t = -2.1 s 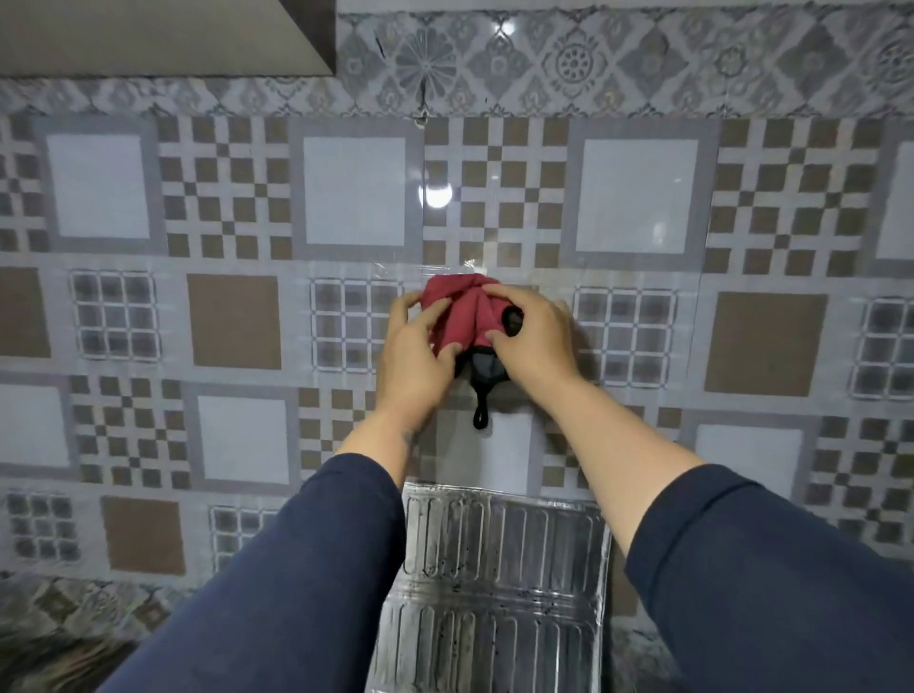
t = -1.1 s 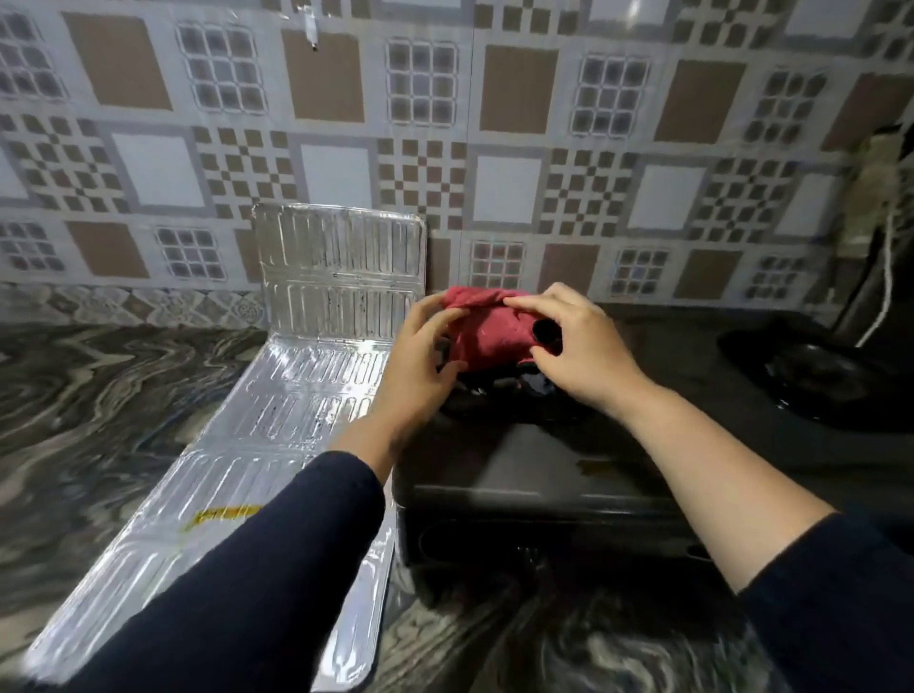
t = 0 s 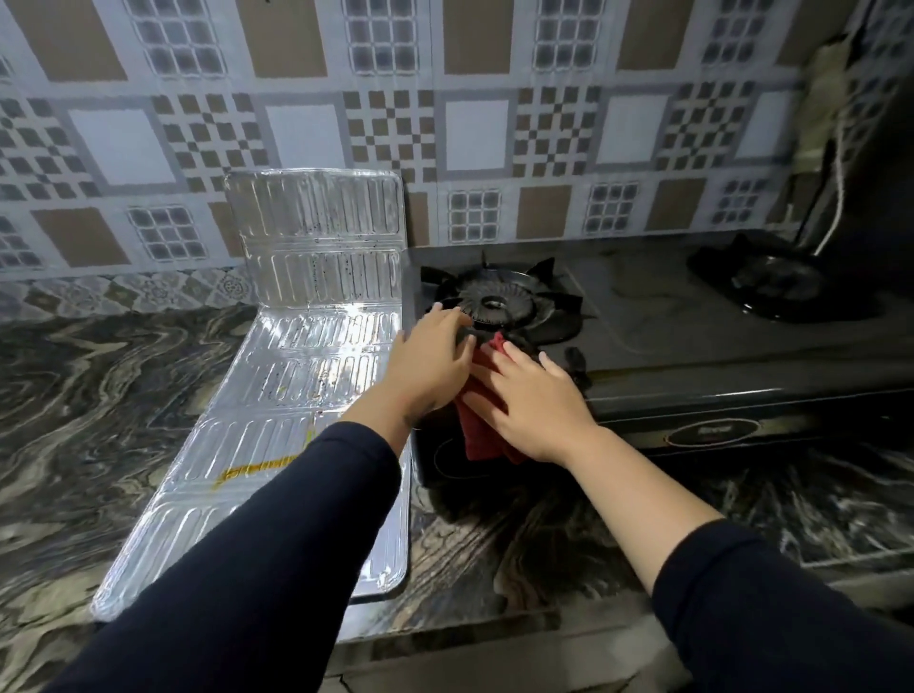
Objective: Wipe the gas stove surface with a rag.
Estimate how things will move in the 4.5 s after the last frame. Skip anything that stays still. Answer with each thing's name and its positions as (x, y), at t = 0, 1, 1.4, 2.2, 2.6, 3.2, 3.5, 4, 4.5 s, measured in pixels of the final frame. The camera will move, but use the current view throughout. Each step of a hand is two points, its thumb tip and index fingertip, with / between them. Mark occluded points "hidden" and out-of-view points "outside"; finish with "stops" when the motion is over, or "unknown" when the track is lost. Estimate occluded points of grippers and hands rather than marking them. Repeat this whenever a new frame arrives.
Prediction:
red rag with black trim: (486, 407) (625, 343) (606, 320) (557, 253) (569, 264) (527, 251) (461, 253) (435, 258) (425, 257)
left hand: (471, 335)/(471, 319) (549, 339)/(521, 297) (560, 294)/(532, 272) (576, 265)/(539, 242) (567, 257)/(535, 243) (471, 267)/(429, 244) (478, 259)/(429, 241) stops
right hand: (467, 393)/(464, 355) (602, 334)/(613, 306) (586, 313)/(581, 287) (542, 247)/(539, 233) (551, 268)/(541, 249) (511, 260)/(500, 241) (452, 266)/(433, 244) (431, 268)/(412, 252) (414, 262)/(407, 244)

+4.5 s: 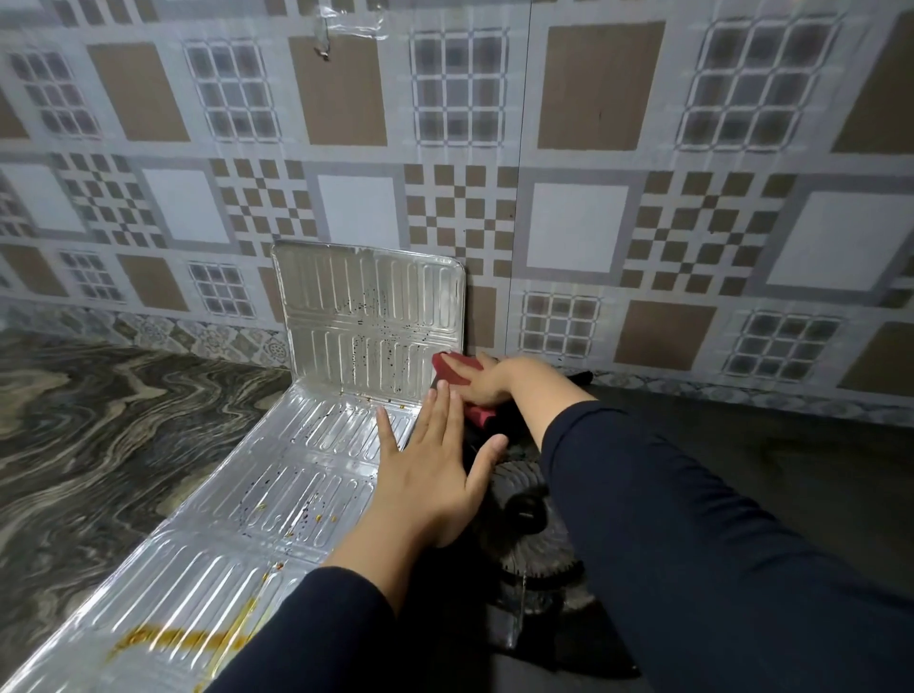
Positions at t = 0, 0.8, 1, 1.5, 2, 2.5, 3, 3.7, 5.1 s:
red rag with black trim: (464, 383) (671, 447) (699, 497) outside outside outside outside (902, 686) (854, 435)
left hand: (499, 440)/(453, 376) (507, 444)/(458, 388) (504, 442)/(455, 386) outside/(810, 611) outside/(837, 658) outside/(833, 652) outside/(849, 665) (801, 584)/(782, 498) (790, 545)/(715, 418)
right hand: (444, 392)/(447, 357) (646, 445)/(641, 412) (659, 491)/(661, 450) outside/(858, 643) outside outside outside (853, 670)/(842, 583) (797, 411)/(844, 397)

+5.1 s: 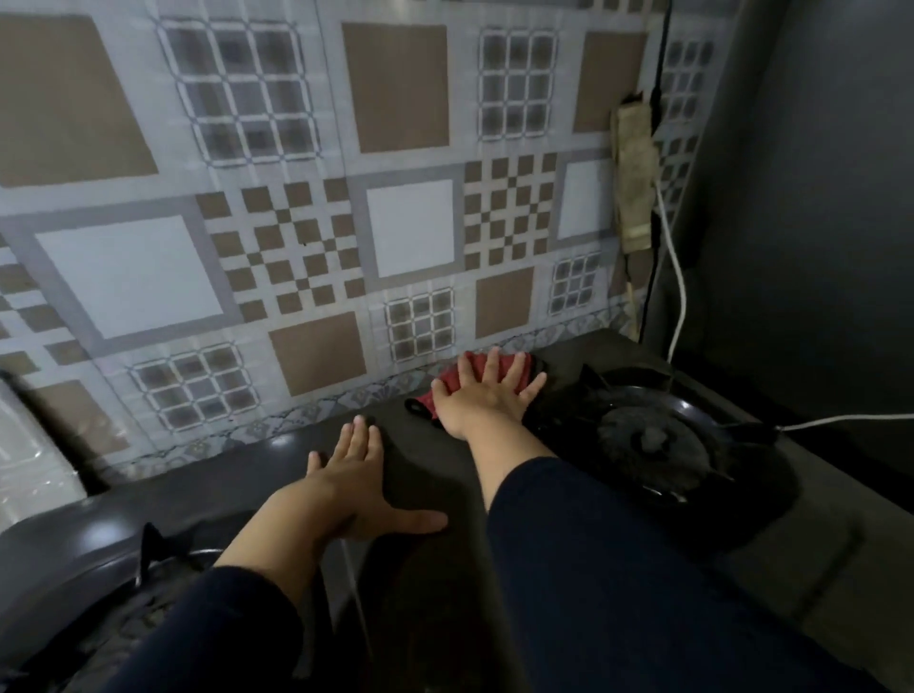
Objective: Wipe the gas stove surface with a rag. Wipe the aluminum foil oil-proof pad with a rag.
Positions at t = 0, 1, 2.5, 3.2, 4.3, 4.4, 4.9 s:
red rag with black trim: (480, 383) (550, 352) outside outside outside outside outside
folding aluminum foil oil-proof pad: (29, 472) (29, 472) (29, 472) (29, 472) outside outside outside
left hand: (444, 521)/(375, 423) (445, 518)/(378, 421) outside unknown
right hand: (436, 382)/(467, 353) (487, 348)/(534, 329) outside unknown

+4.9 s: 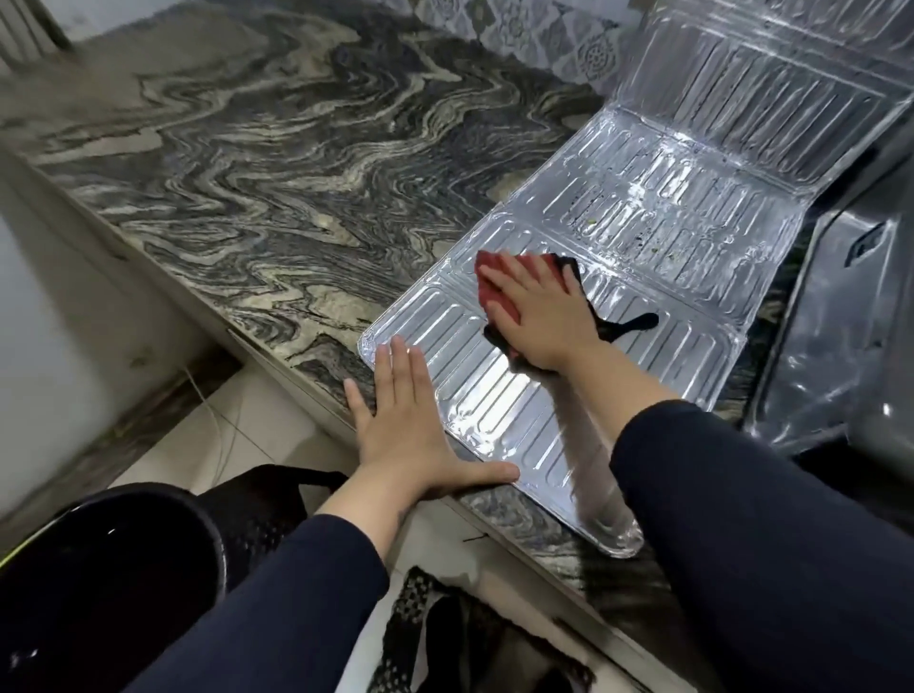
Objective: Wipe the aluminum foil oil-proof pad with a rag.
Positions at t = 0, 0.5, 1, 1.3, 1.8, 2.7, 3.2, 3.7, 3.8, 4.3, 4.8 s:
red rag with black trim: (521, 300) (446, 357) (525, 288) (485, 330) (497, 261) (578, 324) (515, 346) (625, 245) (620, 249) (536, 313) (508, 233)
folding aluminum foil oil-proof pad: (657, 236) (634, 235) (628, 261) (599, 286) (575, 271) (557, 320) (472, 345) (474, 328) (470, 331) (436, 358) (467, 342)
left hand: (524, 474)/(412, 344) (497, 493)/(393, 353) (483, 426)/(383, 324) (453, 404)/(402, 268) (449, 416)/(417, 276) (416, 387)/(399, 254) (464, 280)/(434, 236) (468, 283)/(436, 230) (464, 280)/(433, 228) (439, 250)/(418, 214) (446, 248)/(418, 213)
right hand: (492, 299)/(484, 264) (423, 376)/(400, 337) (489, 286)/(494, 247) (447, 330)/(450, 285) (469, 262)/(461, 230) (538, 319)/(547, 277) (473, 341)/(481, 295) (589, 237)/(602, 207) (583, 242)/(598, 212) (495, 306)/(509, 264) (484, 232)/(477, 202)

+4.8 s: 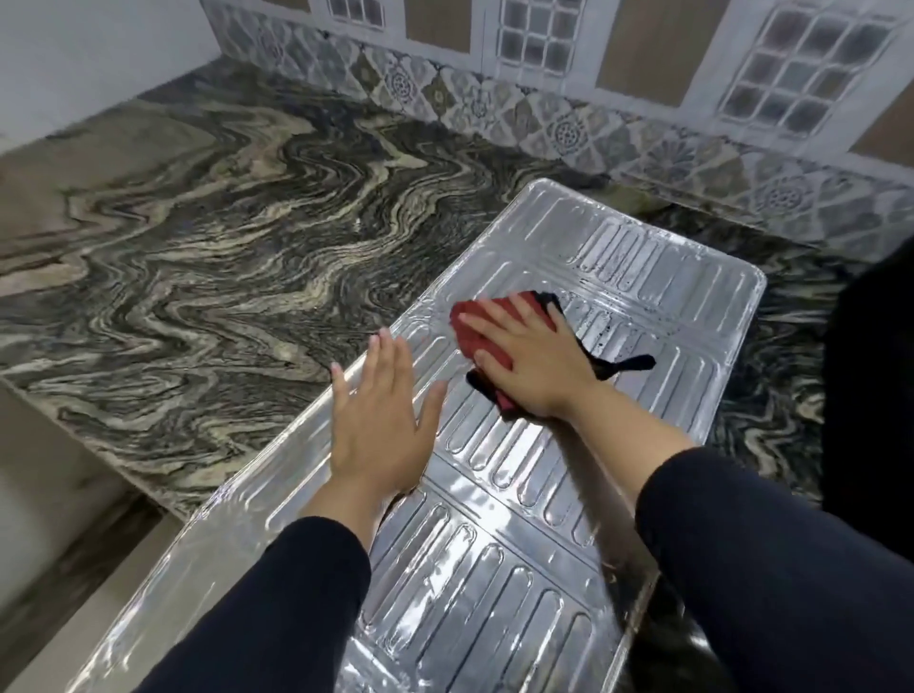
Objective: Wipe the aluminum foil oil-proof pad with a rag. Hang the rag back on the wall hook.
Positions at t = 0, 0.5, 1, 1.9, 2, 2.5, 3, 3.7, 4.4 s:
red rag with black trim: (504, 343) (537, 300) (559, 240) (680, 268) (645, 265) (610, 339) (662, 307) outside outside
folding aluminum foil oil-proof pad: (478, 507) (471, 458) (513, 420) (517, 434) (516, 440) (500, 437) (503, 396) (503, 396) hidden
left hand: (437, 379)/(398, 332) (454, 319)/(425, 278) (475, 305)/(431, 268) (491, 313)/(432, 269) (491, 314)/(432, 270) (508, 301)/(483, 245) (632, 295)/(645, 285) unknown
right hand: (478, 347)/(464, 310) (504, 298)/(501, 266) (534, 238)/(526, 213) (646, 256)/(660, 229) (611, 258)/(619, 229) (619, 339)/(613, 311) (734, 318)/(713, 295) unknown

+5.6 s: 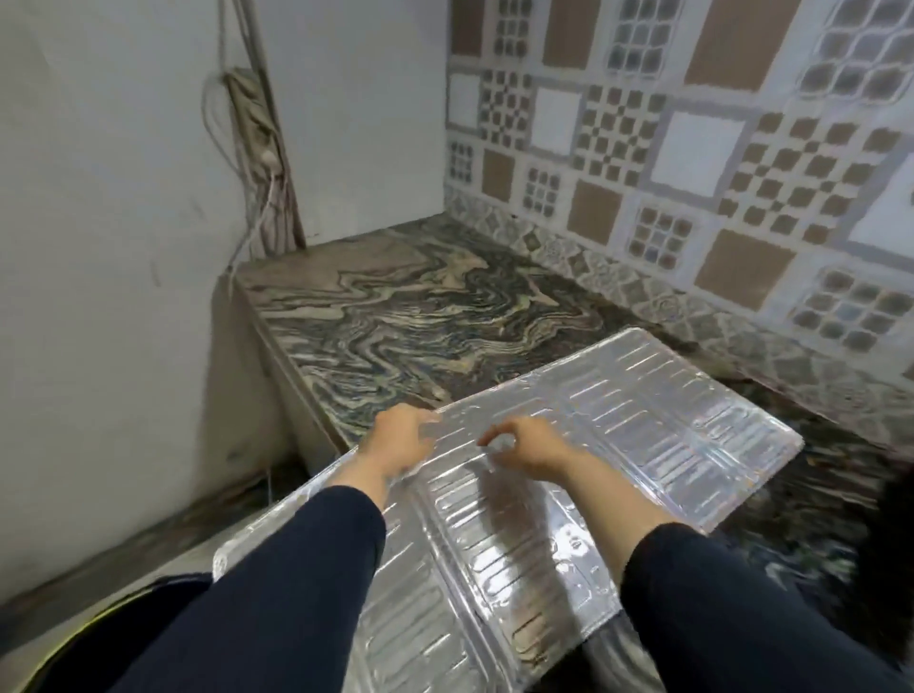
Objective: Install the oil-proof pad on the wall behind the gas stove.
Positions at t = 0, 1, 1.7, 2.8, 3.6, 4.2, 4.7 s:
folding aluminum foil oil-proof pad: (514, 514) (486, 540) (363, 501) (746, 239) outside outside outside
left hand: (434, 438)/(440, 421) (400, 475)/(398, 431) (277, 398)/(291, 345) (618, 88)/(663, 25) outside outside outside
right hand: (493, 458)/(482, 447) (424, 454)/(403, 445) (445, 359)/(419, 326) outside outside outside outside

